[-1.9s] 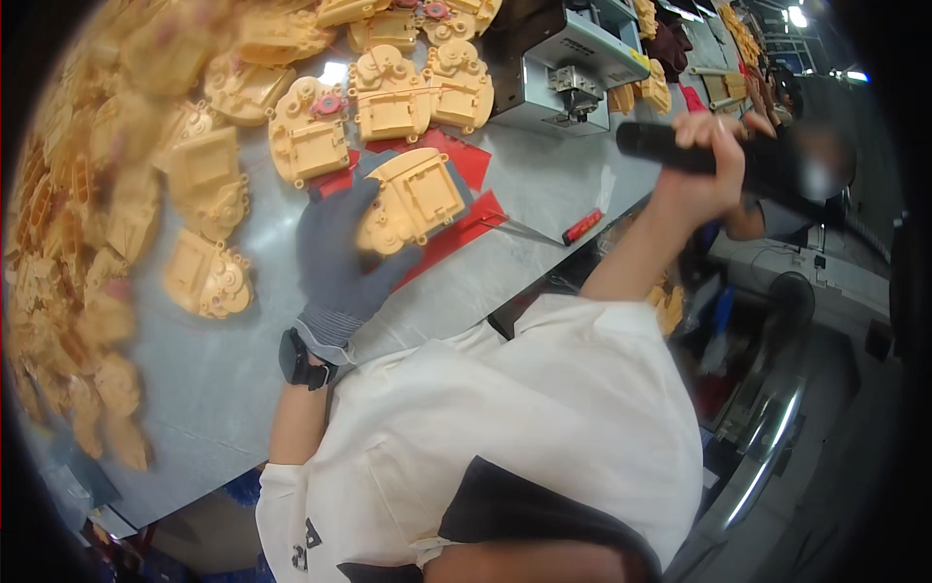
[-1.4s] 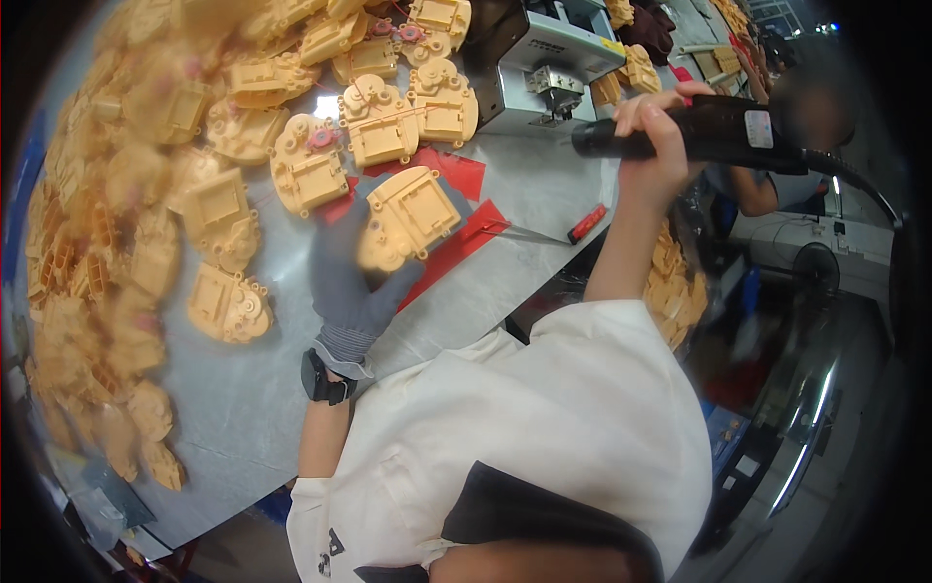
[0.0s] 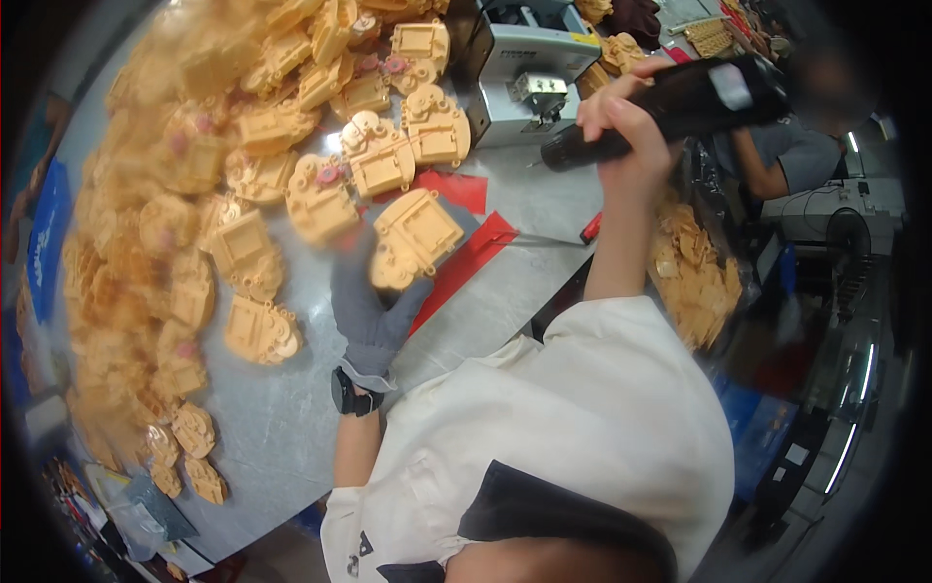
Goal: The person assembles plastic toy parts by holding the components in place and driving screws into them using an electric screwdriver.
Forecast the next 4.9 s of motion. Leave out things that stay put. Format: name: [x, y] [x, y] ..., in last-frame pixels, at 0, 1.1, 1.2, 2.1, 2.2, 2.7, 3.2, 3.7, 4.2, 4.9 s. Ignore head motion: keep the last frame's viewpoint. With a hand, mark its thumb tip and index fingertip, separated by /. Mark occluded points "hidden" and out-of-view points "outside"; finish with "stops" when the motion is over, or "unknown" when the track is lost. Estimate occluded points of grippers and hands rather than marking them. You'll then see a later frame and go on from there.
black electric screwdriver: [673, 108] [398, 117] [393, 115] [382, 135] [376, 133] [295, 104] [276, 179] [292, 176] [300, 188] [285, 196]
metal tweezers: [542, 239] hidden hidden hidden hidden hidden [529, 237] [591, 166] [548, 146] [525, 135]
left hand: [424, 277]/[368, 232] [429, 275]/[372, 224] [429, 275]/[372, 224] [431, 273]/[370, 222] [430, 273]/[369, 221] [313, 223]/[210, 161] [200, 95]/[213, 49] [166, 64]/[241, 42] [145, 93]/[228, 58] [106, 134]/[186, 81]
right hand: [609, 99]/[626, 55] [325, 196]/[335, 150] [325, 195]/[332, 151] [318, 212]/[324, 183] [316, 210]/[322, 179] [293, 185]/[297, 116] [553, 260]/[557, 234] [610, 201]/[606, 185] [567, 181]/[563, 158] [526, 153]/[529, 140]

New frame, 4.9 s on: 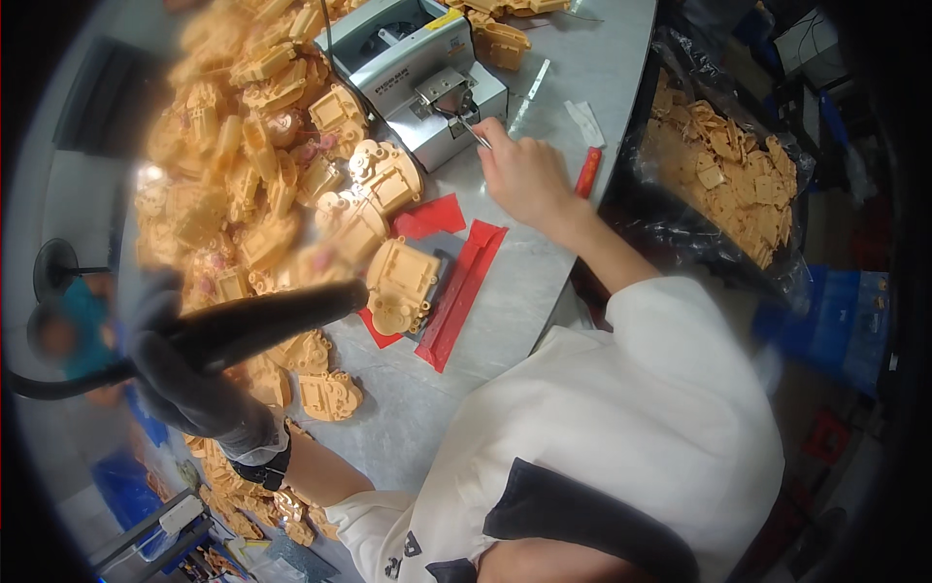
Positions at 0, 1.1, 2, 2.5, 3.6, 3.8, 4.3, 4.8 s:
black electric screwdriver: [255, 321] [288, 300] [485, 117] [450, 129] [492, 114] [486, 137] [482, 135] [473, 145]
yellow plastic toy housing: [331, 396] [331, 396] [331, 396] [331, 396] [417, 256] [403, 250] [419, 227] [408, 242]
metal tweezers: [475, 134] hidden [491, 217] stops
left hand: [137, 346]/[162, 288] [212, 240]/[253, 201] [394, 286]/[360, 268] [441, 544]/[432, 551] [448, 292]/[428, 260] [443, 295]/[413, 252] [457, 239]/[404, 211] [453, 265]/[390, 222]
right hand: [480, 154]/[479, 139] [488, 204]/[491, 165] [430, 156]/[433, 80] [431, 145]/[417, 92] [432, 116]/[440, 81] [421, 136]/[429, 99] [422, 143]/[428, 106] [406, 149]/[413, 110]

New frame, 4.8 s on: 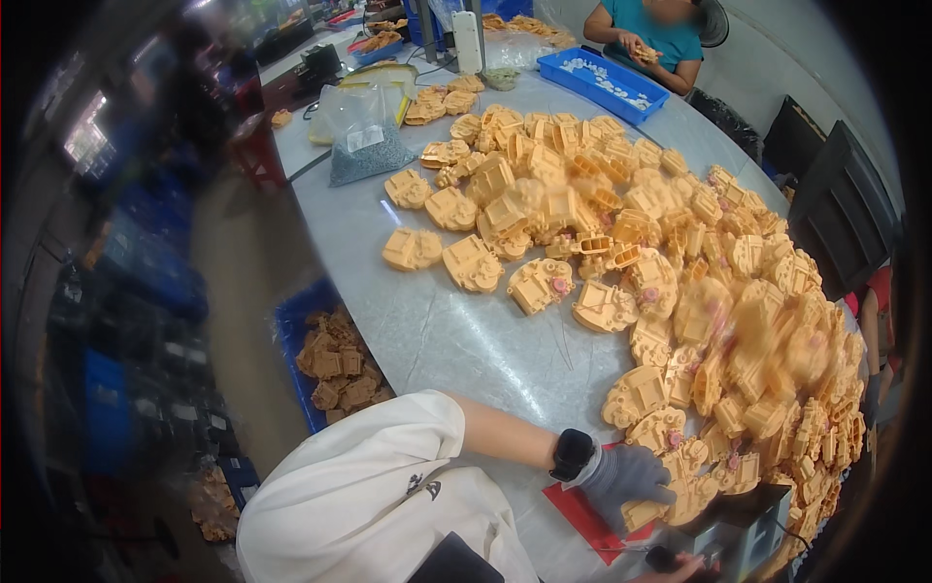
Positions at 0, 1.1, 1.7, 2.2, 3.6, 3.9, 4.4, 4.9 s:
black electric screwdriver: [674, 564] [689, 580] [692, 582] [687, 582] outside outside outside [691, 561]
yellow plastic toy housing: [647, 504] [643, 516] [625, 505] [625, 507] [610, 495] [612, 496] [625, 496] [626, 499]
left hand: [614, 529]/[667, 499] [618, 525]/[668, 495] [606, 521]/[664, 484] [604, 524]/[665, 491] [581, 500]/[623, 472] [583, 501]/[629, 471] [589, 502]/[631, 474] [592, 497]/[610, 491]
right hand: [699, 526]/[715, 533] [699, 558]/[716, 565] [695, 551]/[715, 559] [692, 548]/[712, 556] outside [747, 566]/[759, 575] [698, 571]/[741, 558] [687, 545]/[731, 528]

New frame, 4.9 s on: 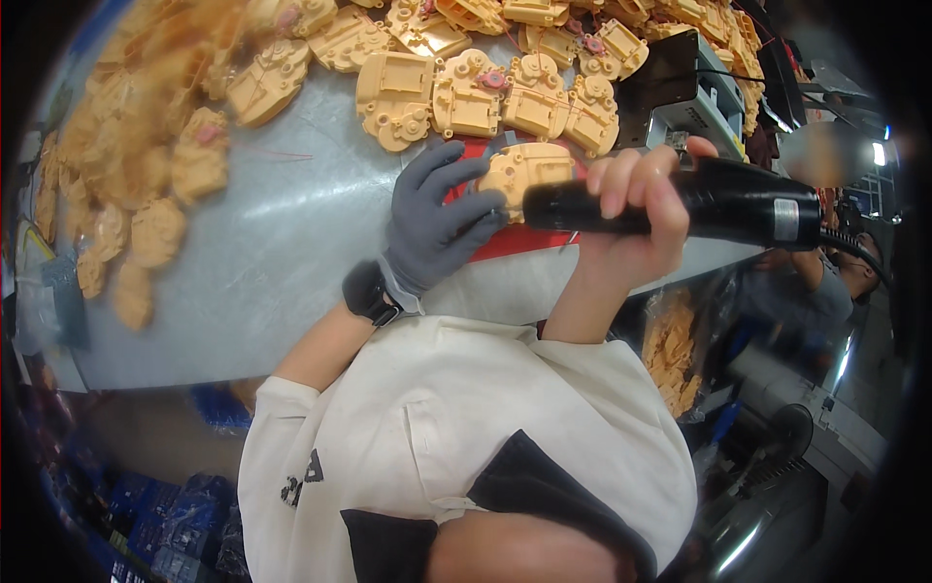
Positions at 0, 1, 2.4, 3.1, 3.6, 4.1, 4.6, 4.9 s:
black electric screwdriver: [687, 203] [708, 196] [641, 101] [779, 194] [736, 245] [709, 207] [694, 221] [708, 246]
left hand: [489, 218]/[495, 197] [495, 213]/[475, 155] [497, 215]/[488, 142] [494, 219]/[502, 151] [485, 227]/[497, 149] [490, 230]/[504, 149] [488, 229]/[505, 148] [485, 231]/[500, 156]
right hand: [660, 188]/[694, 121] [676, 182]/[724, 119] [568, 89]/[610, 40] [762, 151]/[791, 158] [694, 219]/[742, 173] [613, 177]/[668, 141] [609, 188]/[664, 163] [672, 222]/[721, 192]

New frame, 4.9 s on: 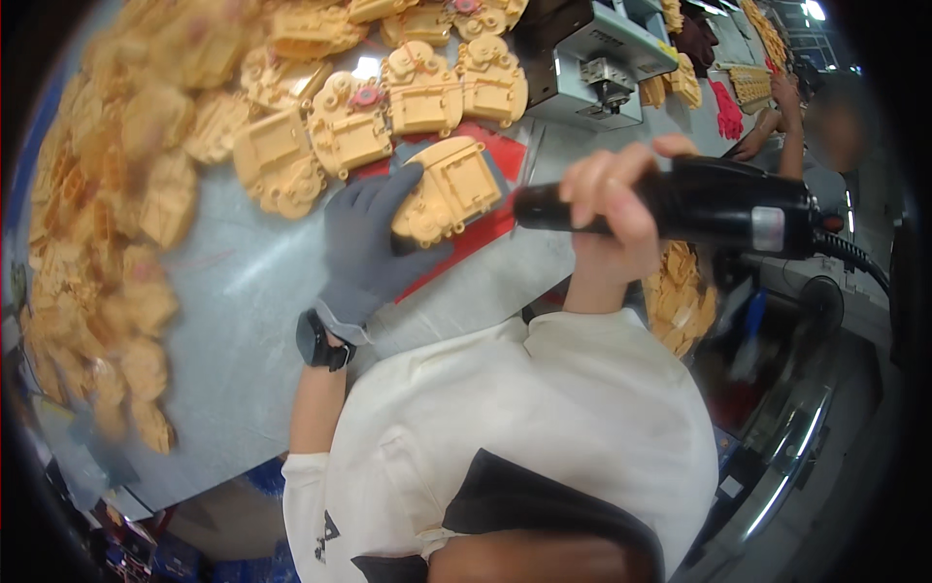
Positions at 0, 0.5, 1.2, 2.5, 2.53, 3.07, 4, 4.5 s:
black electric screwdriver: [681, 207] [712, 70] [637, 207] [682, 220] [674, 229] [600, 184] [686, 205] [671, 186]
yellow plastic toy housing: [446, 191] [439, 189] [446, 183] [436, 180] [436, 181] [439, 176] [432, 228] [432, 191]
left hand: [434, 248]/[417, 168] [428, 242]/[413, 168] [448, 236]/[425, 162] [417, 189]/[389, 143] [417, 189]/[392, 144] [398, 197]/[399, 157] [408, 187]/[378, 126] [409, 207]/[368, 147]
right hand: [629, 191]/[681, 131] [683, 42]/[682, 44] [473, 225]/[516, 145] [682, 210]/[692, 136] [691, 241]/[690, 140] [493, 212]/[512, 105] [639, 184]/[654, 134] [635, 167]/[663, 114]

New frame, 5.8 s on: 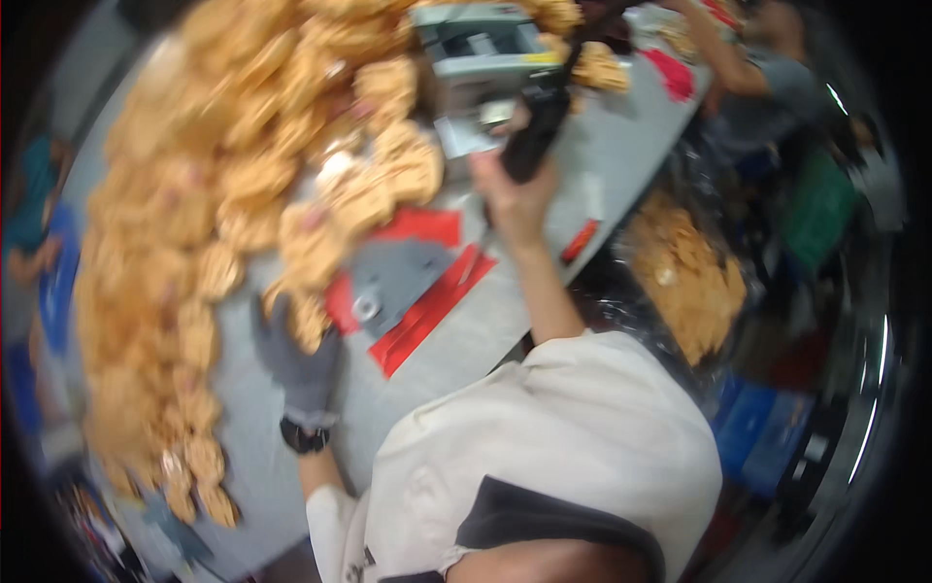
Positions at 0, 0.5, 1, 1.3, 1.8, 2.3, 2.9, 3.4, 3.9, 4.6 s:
black electric screwdriver: [536, 124] [531, 133] [538, 135] [539, 136] [542, 141] [546, 143] [576, 55] [522, 203] [480, 176] [587, 172]
yellow plastic toy housing: [301, 315] [364, 307] [378, 283] [380, 282] [391, 267] [383, 261] [385, 279] [379, 280] [374, 288] [377, 280]
left hand: [314, 324]/[279, 295] [359, 351]/[354, 312] [354, 329]/[355, 278] [363, 342]/[346, 278] [423, 287]/[379, 231] [449, 283]/[391, 229] [411, 310]/[356, 275] [392, 310]/[353, 270] [390, 312]/[355, 275] [376, 308]/[353, 274]
right hand: [476, 153]/[492, 142] [486, 139]/[504, 118] [492, 137]/[507, 119] [494, 136]/[508, 119] [494, 144]/[511, 123] [501, 158]/[518, 124] [530, 60]/[539, 50] [445, 242]/[439, 145] [404, 239]/[402, 178] [546, 186]/[559, 106]

